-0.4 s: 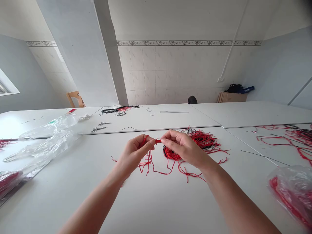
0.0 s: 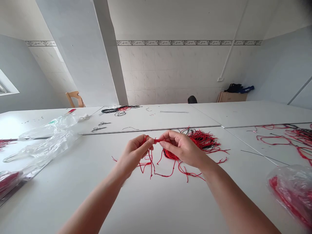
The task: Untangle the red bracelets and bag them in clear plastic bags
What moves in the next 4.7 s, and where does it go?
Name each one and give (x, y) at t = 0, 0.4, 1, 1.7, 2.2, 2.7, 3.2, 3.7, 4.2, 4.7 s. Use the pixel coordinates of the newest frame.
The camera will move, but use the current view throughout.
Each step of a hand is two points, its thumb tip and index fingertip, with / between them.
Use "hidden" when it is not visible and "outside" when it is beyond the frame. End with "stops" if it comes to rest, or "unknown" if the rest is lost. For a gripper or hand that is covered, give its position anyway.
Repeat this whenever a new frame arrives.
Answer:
bunch of red cord bracelets: (145, 156) (145, 156) (138, 152) (141, 154) (146, 154) (128, 149) (143, 160) (137, 153) (113, 156) (121, 154)
red cord bracelet: (159, 153) (159, 151) (168, 132) (149, 143) (165, 128) (196, 143) (158, 168) (156, 163) hidden hidden
red cord bracelet: hidden hidden hidden hidden hidden hidden hidden hidden (196, 170) (196, 159)
left hand: (154, 138)/(149, 149) (153, 137)/(149, 149) (136, 129)/(135, 142) (141, 130)/(150, 130) (143, 131)/(152, 127) (105, 121)/(104, 117) (142, 130)/(149, 135) (125, 124)/(132, 118) (103, 120)/(108, 113) (108, 119)/(106, 118)
right hand: (160, 142)/(158, 145) (158, 143)/(157, 142) (182, 121)/(184, 120) (148, 148)/(147, 148) (171, 125)/(169, 122) (197, 115)/(194, 109) (154, 148)/(144, 142) (153, 155)/(147, 151) (190, 164)/(193, 164) (187, 154)/(190, 156)

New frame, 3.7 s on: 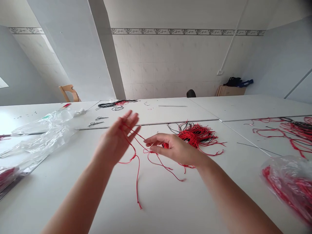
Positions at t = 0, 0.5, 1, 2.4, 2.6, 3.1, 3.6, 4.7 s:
bunch of red cord bracelets: (134, 146) (109, 150) (117, 148) (151, 168) (149, 165) (148, 164) (141, 156) (124, 149)
red cord bracelet: hidden (193, 162) (193, 151) (176, 139) (174, 135) (172, 118) (144, 151) hidden
left hand: (121, 118)/(128, 111) (97, 113)/(102, 106) (102, 112)/(100, 110) (159, 137)/(166, 140) (155, 135)/(161, 138) (154, 132)/(159, 136) (140, 123)/(146, 122) (111, 118)/(103, 118)
right hand: (150, 148)/(144, 144) (187, 157)/(190, 156) (184, 147)/(187, 149) (188, 113)/(188, 121) (185, 111)/(185, 117) (190, 106)/(189, 111) (149, 142)/(152, 147) (136, 162)/(148, 167)

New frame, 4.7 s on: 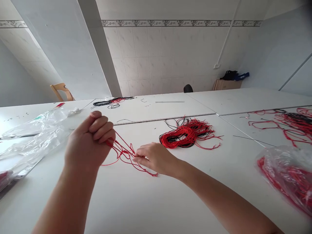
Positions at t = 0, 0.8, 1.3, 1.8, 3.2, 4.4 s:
bunch of red cord bracelets: (119, 148) (98, 153) (101, 152) (100, 152) (142, 156) (135, 150)
red cord bracelet: hidden hidden (169, 141) (187, 119) (145, 141) hidden
left hand: (103, 116)/(94, 117) (75, 107)/(82, 94) (78, 108)/(75, 97) (80, 109)/(77, 103) (144, 124)/(153, 128) (129, 120)/(136, 113)
right hand: (133, 160)/(145, 164) (178, 139)/(176, 142) (168, 145)/(171, 146) (190, 111)/(191, 113) (149, 133)/(149, 135) (142, 144)/(145, 148)

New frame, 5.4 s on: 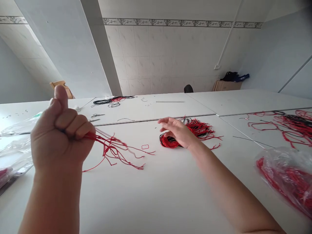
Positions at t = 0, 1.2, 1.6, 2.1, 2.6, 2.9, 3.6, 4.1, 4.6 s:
bunch of red cord bracelets: (106, 146) (116, 150) (115, 151) (115, 150) (116, 150) (116, 151) (117, 150) (117, 151) (134, 157)
red cord bracelet: hidden hidden hidden hidden hidden hidden (173, 144) (199, 111) (197, 109)
left hand: (65, 102)/(59, 90) (95, 111)/(93, 104) (97, 112)/(94, 106) (97, 111)/(93, 107) (99, 112)/(95, 109) (100, 112)/(97, 108) (99, 112)/(98, 109) (100, 112)/(98, 109) (139, 122)/(139, 125)
right hand: (160, 124)/(156, 125) (177, 136)/(177, 137) (188, 117)/(190, 119) (179, 136)/(178, 139) (172, 136)/(172, 138) (177, 128)/(179, 131) (179, 147)/(177, 147) (211, 98)/(211, 100) (209, 94)/(210, 96)

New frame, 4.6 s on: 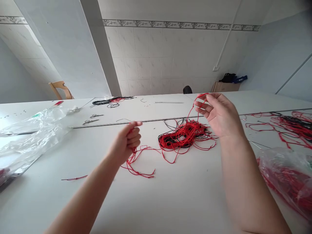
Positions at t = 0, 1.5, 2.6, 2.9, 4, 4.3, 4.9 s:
bunch of red cord bracelets: (133, 157) (127, 158) (114, 145) (101, 140) (139, 160) (138, 156) (139, 154)
red cord bracelet: (194, 110) (169, 151) (133, 138) (118, 121) (148, 141) (150, 135) (145, 150)
left hand: (138, 123)/(138, 126) (154, 157)/(150, 157) (100, 109)/(100, 113) (68, 100)/(60, 103) (146, 125)/(142, 135) (138, 123)/(147, 124) (139, 124)/(147, 119)
right hand: (206, 96)/(207, 98) (181, 135)/(185, 139) (146, 152)/(147, 148) (160, 134)/(167, 143) (143, 139)/(148, 137) (150, 130)/(152, 132) (148, 143)/(148, 147)

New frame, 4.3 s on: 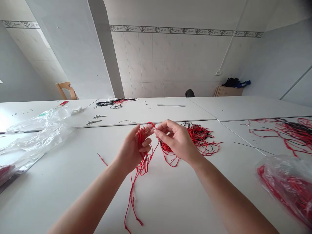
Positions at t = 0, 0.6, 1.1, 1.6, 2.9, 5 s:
bunch of red cord bracelets: (142, 157) (143, 156) (144, 154) (144, 154) (113, 139) (104, 151)
red cord bracelet: (154, 136) (149, 152) hidden hidden hidden hidden
left hand: (142, 125)/(151, 126) (144, 125)/(151, 121) (140, 122)/(149, 117) (142, 123)/(151, 123) (78, 123)/(58, 118) (84, 115)/(73, 107)
right hand: (154, 132)/(156, 134) (152, 145)/(152, 149) (145, 143)/(148, 148) (147, 143)/(153, 152) (137, 152)/(143, 154) unknown

